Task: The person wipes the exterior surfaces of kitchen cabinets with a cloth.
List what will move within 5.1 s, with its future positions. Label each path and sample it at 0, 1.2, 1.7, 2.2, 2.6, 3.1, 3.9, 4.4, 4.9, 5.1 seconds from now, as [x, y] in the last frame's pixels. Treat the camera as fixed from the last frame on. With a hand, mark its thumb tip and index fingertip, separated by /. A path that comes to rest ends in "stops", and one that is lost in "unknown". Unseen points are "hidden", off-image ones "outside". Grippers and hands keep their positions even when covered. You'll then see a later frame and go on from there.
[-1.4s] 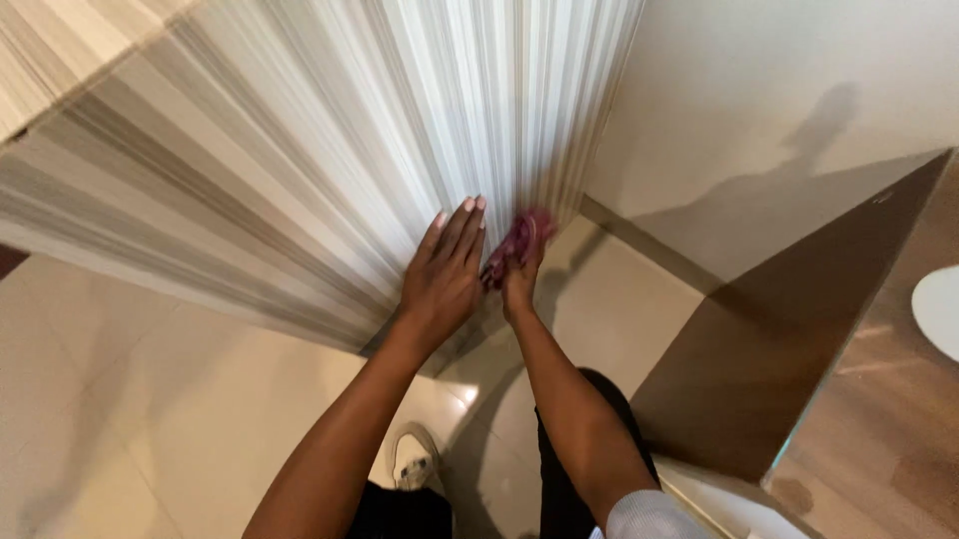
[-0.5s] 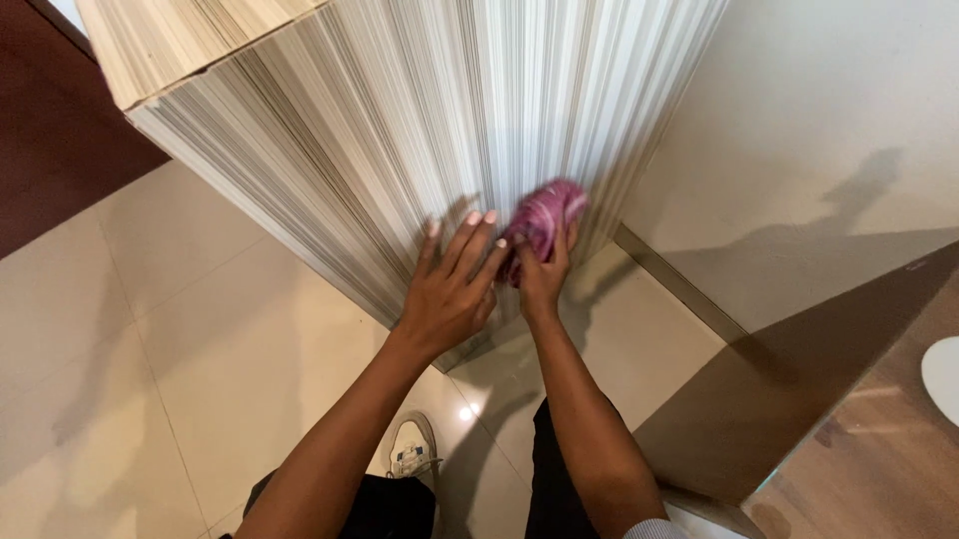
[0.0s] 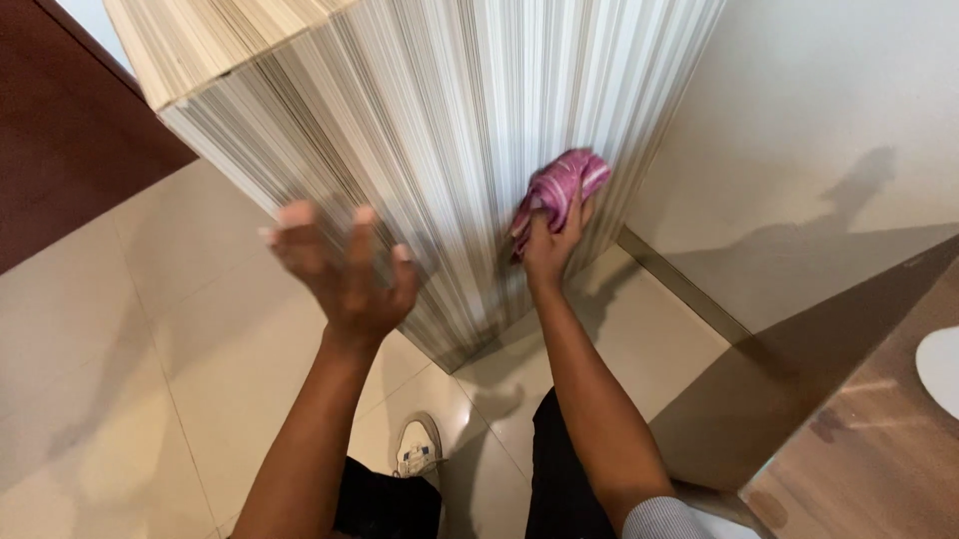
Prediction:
pink cloth with white stripes: [562, 192] [418, 212] [318, 230] [302, 260] [278, 273] [245, 314] [303, 298] [241, 226] [262, 240] [311, 267]
left hand: [401, 245]/[378, 209] [317, 265]/[262, 197] [239, 265]/[235, 214] [224, 244]/[220, 197] [168, 273]/[171, 222] [197, 390]/[225, 307] [335, 327]/[279, 290] [277, 264]/[224, 227] [274, 283]/[218, 238] [318, 289]/[309, 246]
right hand: [537, 206]/[569, 177] [394, 232]/[417, 198] [312, 229]/[306, 199] [294, 263]/[286, 246] [280, 297]/[238, 280] [229, 381]/[263, 312] [311, 394]/[322, 355] [318, 384]/[329, 354] [313, 377]/[326, 350] [306, 374]/[320, 350]

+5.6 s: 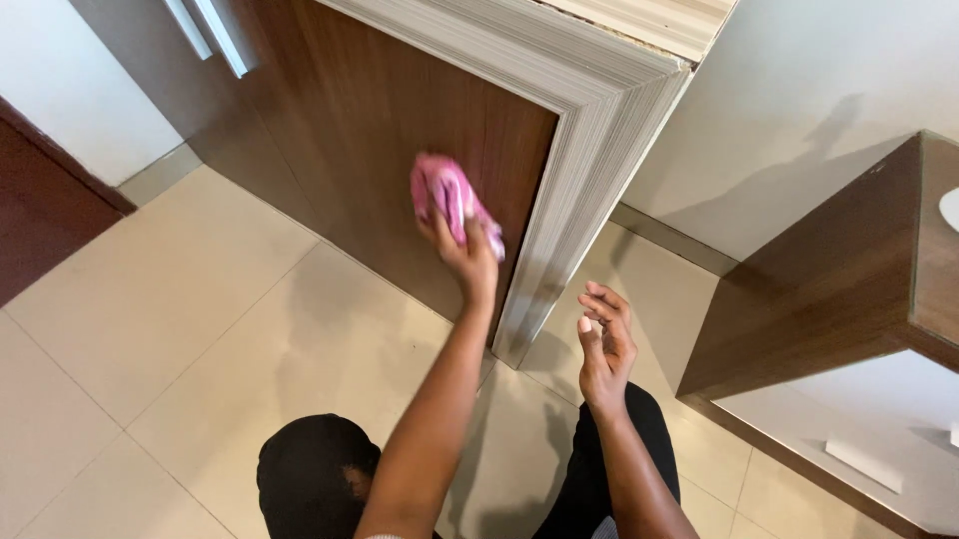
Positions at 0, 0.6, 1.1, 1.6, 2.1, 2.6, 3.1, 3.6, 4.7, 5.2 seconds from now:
pink cloth with white stripes: [453, 202] [538, 287] [518, 289] [515, 271] [545, 273] [513, 278] [509, 232] [459, 262] [568, 193] [525, 168]
left hand: [469, 216]/[440, 190] [504, 297]/[525, 270] [489, 286]/[487, 264] [523, 291]/[512, 261] [558, 284]/[550, 270] [488, 277]/[461, 248] [439, 228]/[412, 193] [450, 255]/[442, 229] [452, 187]/[450, 144] [426, 234]/[431, 196]
right hand: [585, 320]/[583, 302] [550, 319]/[570, 275] [559, 314]/[566, 279] [603, 315]/[597, 295] [591, 312]/[587, 293] [558, 316]/[566, 284] [510, 264]/[548, 216] [481, 266]/[497, 219] [544, 217]/[554, 202] [475, 191]/[487, 165]

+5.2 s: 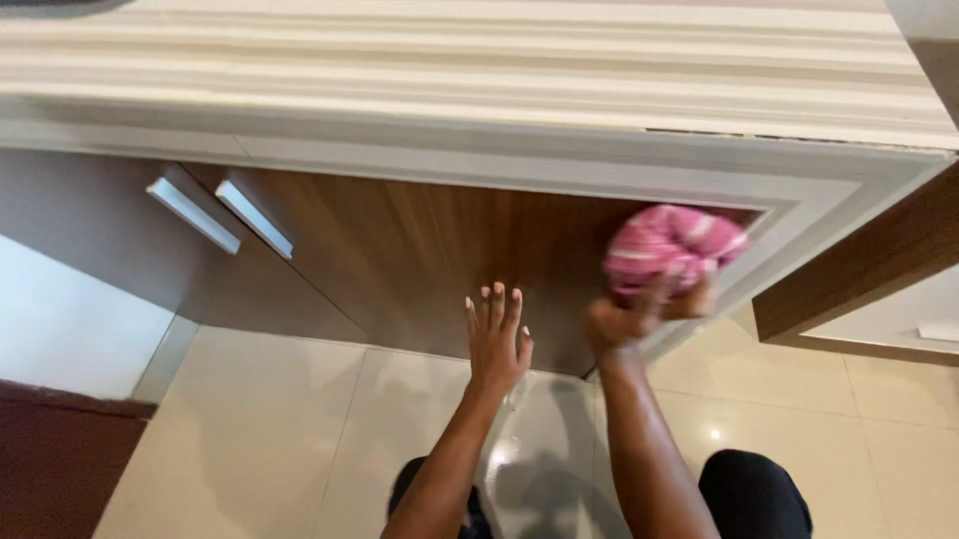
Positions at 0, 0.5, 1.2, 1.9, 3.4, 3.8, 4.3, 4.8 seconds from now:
pink cloth with white stripes: [670, 250] [675, 276] [649, 294] [537, 249] [460, 301] [592, 271] [662, 275] [756, 284]
left hand: [523, 328]/[516, 290] [532, 322]/[526, 281] [572, 328]/[561, 287] [475, 315]/[460, 272] [398, 298]/[390, 276] [480, 326]/[474, 292] [551, 342]/[553, 304] [563, 329]/[559, 283]
right hand: [606, 287]/[632, 266] [670, 313]/[677, 289] [615, 312]/[652, 302] [516, 299]/[543, 263] [464, 330]/[444, 311] [571, 298]/[580, 281] [645, 294]/[664, 284] [720, 315]/[787, 300]

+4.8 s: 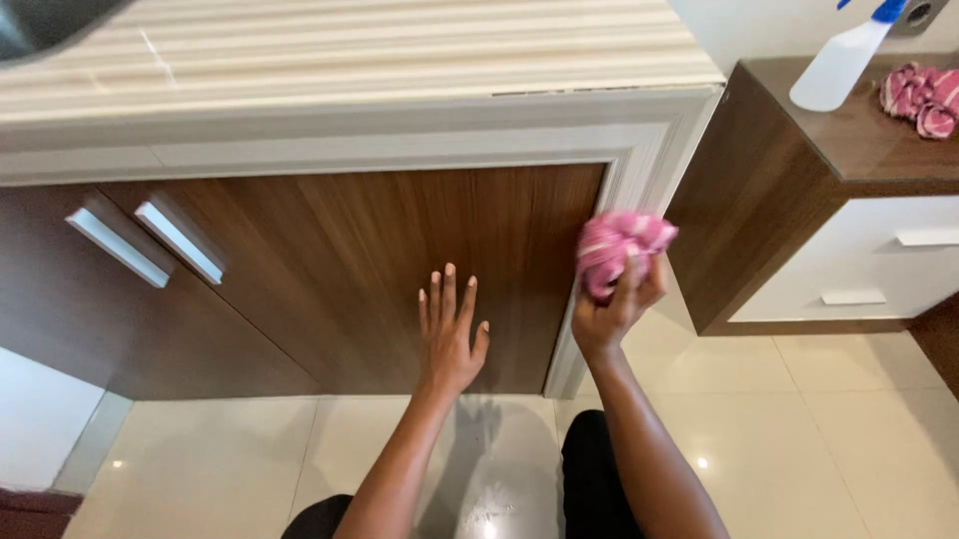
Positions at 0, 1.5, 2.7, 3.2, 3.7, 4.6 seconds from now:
pink cloth with white stripes: [619, 249] [500, 287] [545, 250] [492, 319] [450, 361] [461, 338]
left hand: [483, 321]/[471, 278] [466, 316]/[447, 288] [493, 331]/[492, 297] [417, 313]/[403, 280] [375, 366]/[356, 335] [394, 373]/[380, 358]
right hand: [604, 282]/[638, 253] [510, 327]/[500, 287] [549, 278]/[547, 264] [516, 342]/[490, 329] [465, 386]/[431, 382] [488, 372]/[460, 351]

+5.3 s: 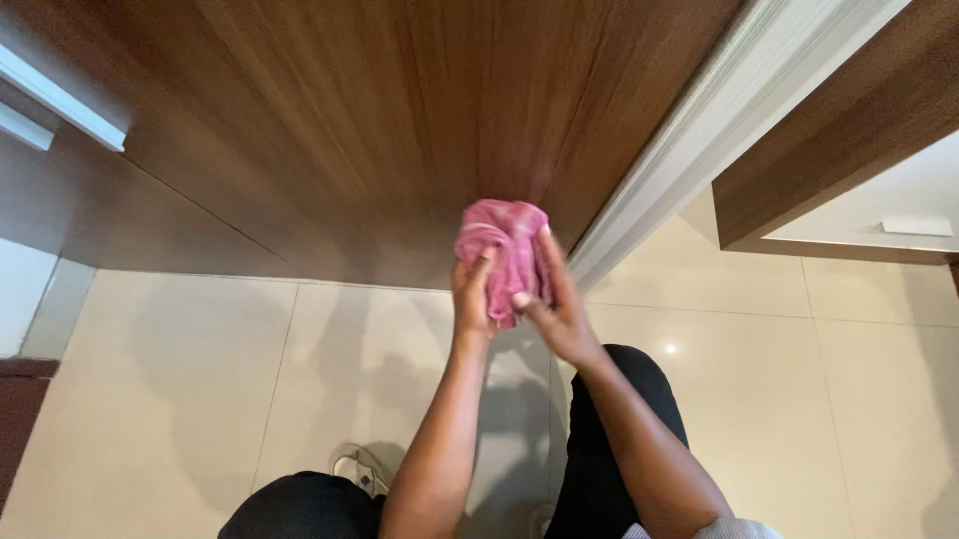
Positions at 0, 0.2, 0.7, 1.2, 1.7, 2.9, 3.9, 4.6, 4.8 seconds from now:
pink cloth with white stripes: [503, 252] [508, 243] [529, 207] [472, 222] [482, 218] [423, 274] [402, 234] [442, 285] [437, 290]
left hand: [488, 248]/[492, 233] [504, 261]/[483, 243] [549, 227]/[525, 203] [492, 229]/[441, 232] [504, 227]/[472, 207] [405, 259]/[387, 254] [408, 237]/[413, 225] [392, 269]/[407, 260] [372, 275]/[408, 253]
right hand: [516, 293]/[542, 231] [528, 280]/[539, 240] [609, 266]/[618, 226] [611, 267]/[610, 236] [556, 278]/[540, 256] [495, 312]/[478, 288] [528, 270]/[539, 231] [453, 333]/[446, 272] [461, 310]/[480, 240]

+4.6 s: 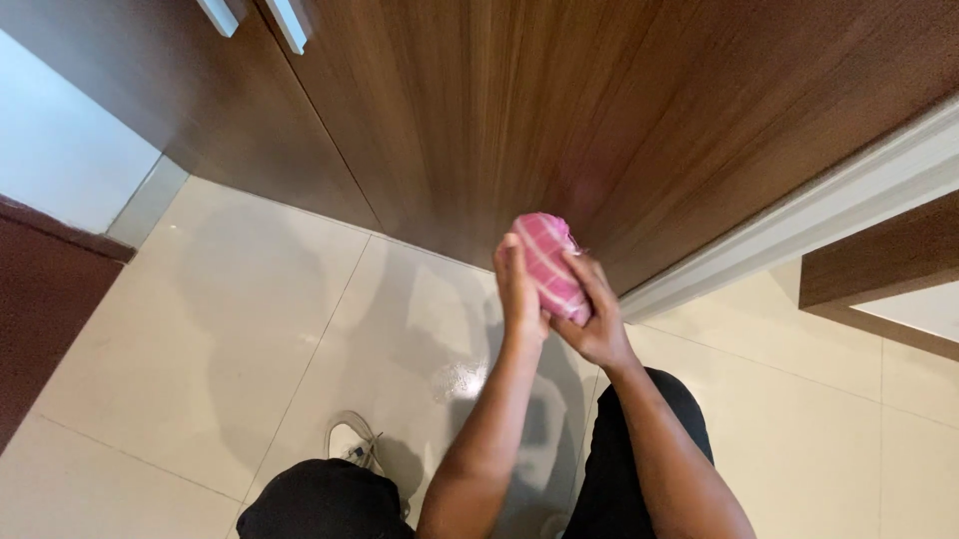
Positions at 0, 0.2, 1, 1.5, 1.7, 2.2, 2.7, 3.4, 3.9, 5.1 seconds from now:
pink cloth with white stripes: [550, 266] [546, 270] [665, 165] [670, 70] [437, 144] [598, 89] [689, 143] outside [769, 30] [377, 152]
left hand: [508, 238]/[511, 236] [486, 240]/[517, 229] [489, 237]/[505, 223] [446, 236]/[454, 222] [418, 247]/[424, 231] [418, 244]/[422, 232] [473, 185]/[461, 159] [434, 125]/[411, 62] [427, 122]/[399, 40] [355, 212]/[343, 185]
right hand: [550, 315]/[564, 253] [578, 293]/[603, 232] [587, 226]/[615, 187] [610, 143]/[626, 86] [452, 196]/[426, 171] [564, 153]/[581, 97] [589, 164]/[621, 137] [663, 47]/[730, 19] [658, 66]/[719, 27] [370, 193]/[341, 154]

